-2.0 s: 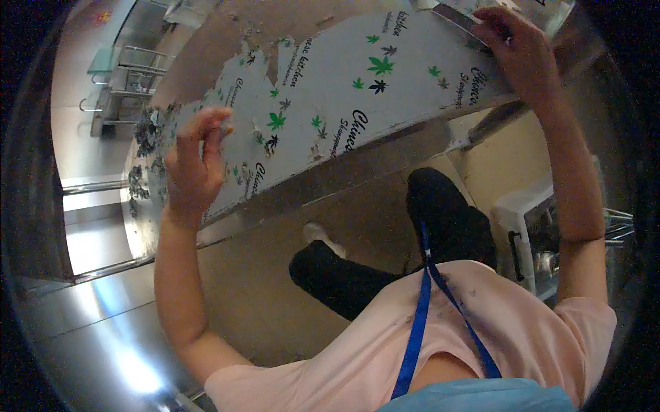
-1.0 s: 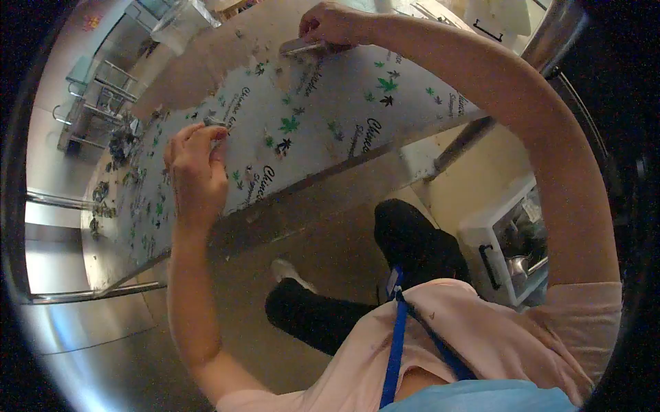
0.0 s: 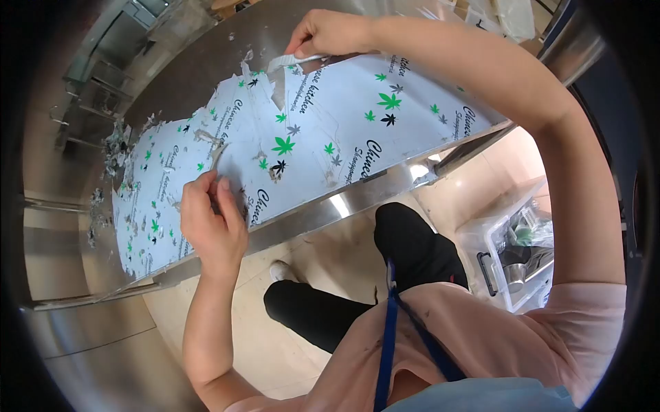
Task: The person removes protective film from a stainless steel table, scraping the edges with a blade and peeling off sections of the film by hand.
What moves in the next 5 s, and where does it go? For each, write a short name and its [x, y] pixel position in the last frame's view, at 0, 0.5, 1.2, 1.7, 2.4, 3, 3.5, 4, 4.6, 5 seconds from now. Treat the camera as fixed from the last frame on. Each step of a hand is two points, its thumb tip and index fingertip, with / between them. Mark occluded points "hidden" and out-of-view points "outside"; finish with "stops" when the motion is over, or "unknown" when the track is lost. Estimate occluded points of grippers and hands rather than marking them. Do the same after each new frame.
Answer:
metal scraper blade: [294, 62] [290, 64] [279, 68] [273, 72] hidden hidden hidden [325, 41] stops
small crumpled film scrap: hidden hidden hidden hidden hidden [289, 60] [306, 74] [258, 97] [187, 145] hidden
left hand: [220, 181]/[214, 173] [221, 182]/[218, 174] [221, 81]/[220, 72] [250, 73]/[245, 62] [285, 66]/[268, 46] [289, 65]/[273, 42] [305, 84]/[287, 55] [366, 162]/[383, 142] [152, 76]/[155, 74] [173, 91]/[179, 81]
right hand: [296, 53]/[291, 55] [294, 59]/[288, 59] [291, 66]/[281, 58] [282, 66]/[273, 59] [293, 64]/[273, 40] [301, 78]/[282, 49] [317, 75]/[295, 53] [365, 146]/[351, 110] [188, 156]/[191, 130] [195, 52]/[202, 45]

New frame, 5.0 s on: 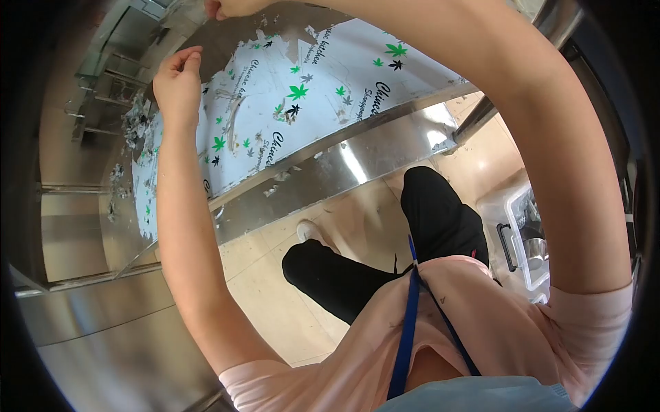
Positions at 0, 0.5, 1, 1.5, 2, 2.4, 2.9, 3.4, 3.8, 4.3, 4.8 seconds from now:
metal scraper blade: [328, 3] [322, 3] [320, 6] [306, 25] [303, 26] [308, 27] [313, 36] [314, 40] [280, 45] [286, 48] [291, 55]
left hand: [191, 55]/[196, 47] [236, 55]/[237, 39] [279, 38]/[284, 24] [218, 88]/[227, 76] [225, 70]/[228, 60] [288, 30]/[286, 13] [269, 49]/[277, 24] [283, 44]/[284, 28] [266, 49]/[260, 38] [272, 50]/[264, 42] [277, 58]/[272, 48]
right hand: [211, 21]/[217, 16] [308, 2]/outside [328, 5]/[327, 3] [323, 20]/[316, 18] [316, 21]/[307, 18] [316, 23]/[306, 19] [309, 21]/[310, 17] [323, 36]/[317, 31] [291, 34]/[287, 32] [294, 37]/[291, 35] [301, 44]/[298, 41]

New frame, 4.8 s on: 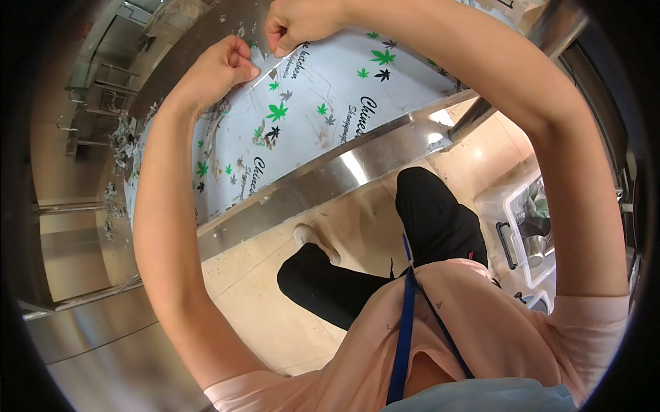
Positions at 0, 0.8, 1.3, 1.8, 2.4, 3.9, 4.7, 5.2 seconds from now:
metal scraper blade: [268, 69] [258, 54] [262, 59] [267, 62] [268, 51] [272, 64] [283, 15] [280, 18]
left hand: [255, 71]/[249, 60] [248, 54]/[241, 49] [252, 60]/[247, 54] [257, 68]/[249, 62] [256, 57]/[259, 54] [265, 68]/[265, 69] [284, 60]/[275, 38] [280, 55]/[277, 36]
right hand: [279, 53]/[277, 50] [271, 40]/[269, 38] [279, 46]/[275, 44] [281, 50]/[276, 47] [282, 38]/[278, 35] [291, 44]/[286, 44] [299, 9]/[296, 10] [299, 12]/[294, 12]

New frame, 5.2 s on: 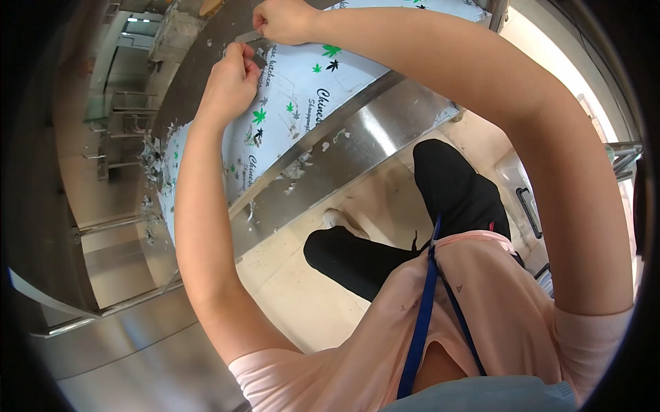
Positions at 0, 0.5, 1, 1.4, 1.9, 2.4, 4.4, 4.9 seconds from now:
left hand: [254, 69]/[248, 54] [252, 73]/[242, 48] [255, 77]/[253, 59] [257, 111]/[252, 99] [204, 103]/[202, 91] [210, 90]/[208, 80] unknown

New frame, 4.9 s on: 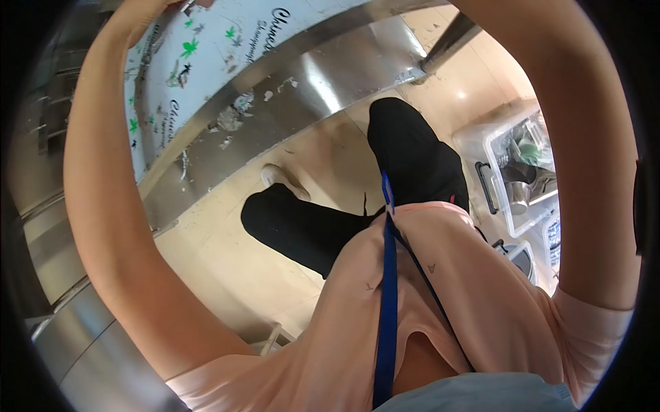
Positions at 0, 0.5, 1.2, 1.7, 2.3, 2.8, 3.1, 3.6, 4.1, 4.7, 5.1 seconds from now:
leaf-printed protective film: [213, 46] [213, 46] [213, 46] [213, 46] [213, 46] [213, 46] [213, 46] [213, 46] [213, 46] [226, 30] [231, 25]

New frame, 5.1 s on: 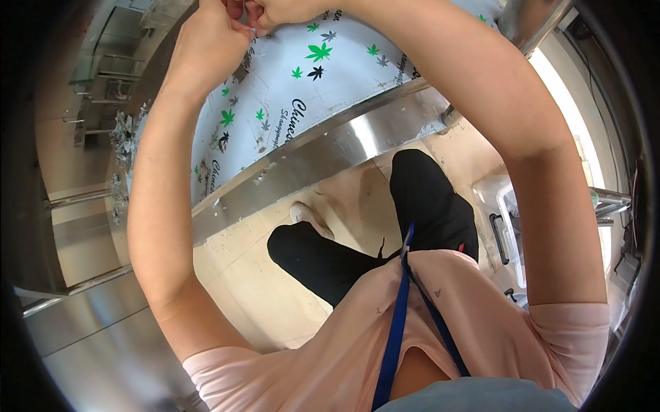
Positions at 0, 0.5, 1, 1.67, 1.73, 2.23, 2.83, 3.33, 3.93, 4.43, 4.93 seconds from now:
leaf-printed protective film: [263, 93] [266, 95] [272, 89] [280, 91] [282, 91] [289, 90] [287, 82] [315, 72] [308, 79] [316, 75] [303, 82]
left hand: [239, 27]/[228, 8] [248, 43]/[222, 21] [257, 31]/[229, 10] [252, 44]/[232, 10] [253, 43]/[229, 4] [268, 29]/outside [266, 31]/outside [280, 58]/[255, 30] [277, 55]/[249, 29] [286, 55]/[253, 25] [280, 34]/[243, 13]
right hand: [258, 27]/[246, 20] [263, 31]/[244, 22] [275, 27]/[256, 20] [275, 23]/[243, 16] [278, 22]/[245, 14] [301, 8]/[262, 1] outside [406, 28]/[343, 11] [309, 24]/[269, 7] [316, 15]/[273, 0] outside

